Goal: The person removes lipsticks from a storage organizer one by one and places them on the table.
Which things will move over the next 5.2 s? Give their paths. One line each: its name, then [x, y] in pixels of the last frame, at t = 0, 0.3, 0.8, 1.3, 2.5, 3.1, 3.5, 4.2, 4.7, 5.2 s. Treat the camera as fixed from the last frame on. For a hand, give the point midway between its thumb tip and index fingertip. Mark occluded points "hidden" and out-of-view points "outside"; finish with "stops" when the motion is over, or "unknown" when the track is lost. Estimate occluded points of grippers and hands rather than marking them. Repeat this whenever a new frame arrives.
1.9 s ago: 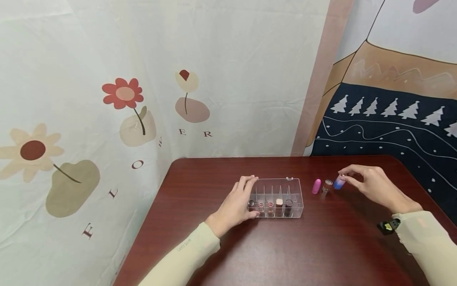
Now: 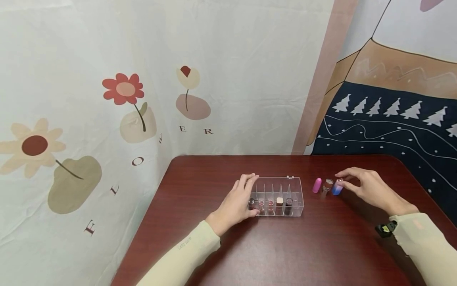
right hand: [332, 181] [331, 180] [328, 179] [321, 181] [303, 187] [293, 195] [286, 198] [284, 203] stops

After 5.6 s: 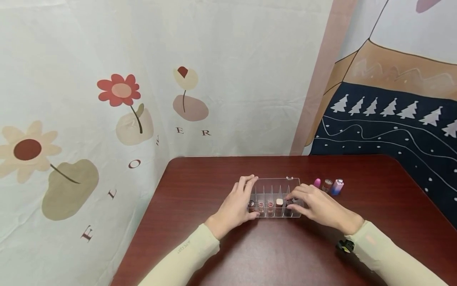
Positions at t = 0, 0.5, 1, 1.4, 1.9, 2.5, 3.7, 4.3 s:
black lipstick: [288, 207] [289, 207] [288, 207] [290, 205] [290, 202] [292, 199] [307, 185] [320, 176]
right hand: [281, 206] [282, 205] [282, 203] [284, 201] [285, 198] [288, 194] [304, 182] [320, 171]

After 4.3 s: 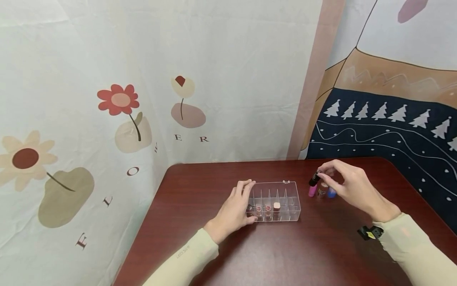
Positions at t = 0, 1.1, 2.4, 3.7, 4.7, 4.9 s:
black lipstick: [315, 179] [341, 175] [345, 185] [343, 190] stops
right hand: [314, 174] [343, 170] [343, 178] [339, 182] [333, 179] [328, 180]

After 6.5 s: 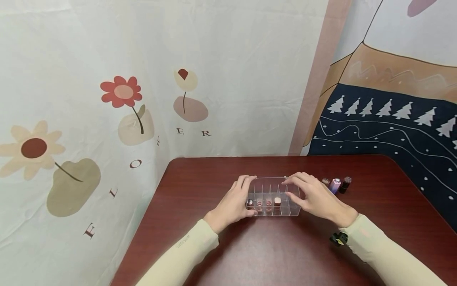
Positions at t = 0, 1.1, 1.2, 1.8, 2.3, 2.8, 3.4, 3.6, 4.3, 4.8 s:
slim brown lipstick with gold top: [277, 206] [277, 206] [277, 206] [277, 204] [277, 203] [278, 201] [279, 198] [280, 197] [289, 190] [297, 186]
right hand: [279, 191] [269, 201] [269, 201] [270, 200] [270, 198] [271, 197] [272, 195] [274, 194] [284, 185] [292, 183]

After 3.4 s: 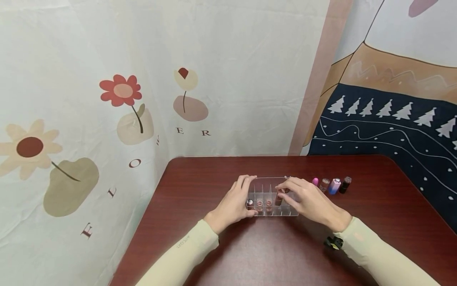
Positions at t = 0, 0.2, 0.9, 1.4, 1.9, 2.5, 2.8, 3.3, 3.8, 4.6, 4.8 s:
slim brown lipstick with gold top: [279, 198] [281, 197] [289, 190] [297, 186] [307, 181] [326, 169] [336, 166] [346, 164] [354, 167] [357, 176] [356, 180]
right hand: [273, 195] [274, 194] [284, 185] [292, 183] [304, 178] [325, 163] [335, 161] [346, 161] [355, 163] [355, 171] [353, 175]

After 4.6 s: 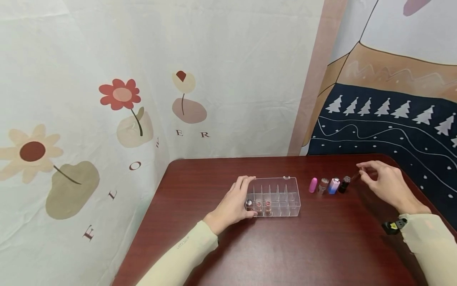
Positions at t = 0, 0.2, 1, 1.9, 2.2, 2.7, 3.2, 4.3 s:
right hand: [353, 170] [352, 174] [349, 178] [349, 179] [349, 180] [350, 175] [347, 170] [323, 172]

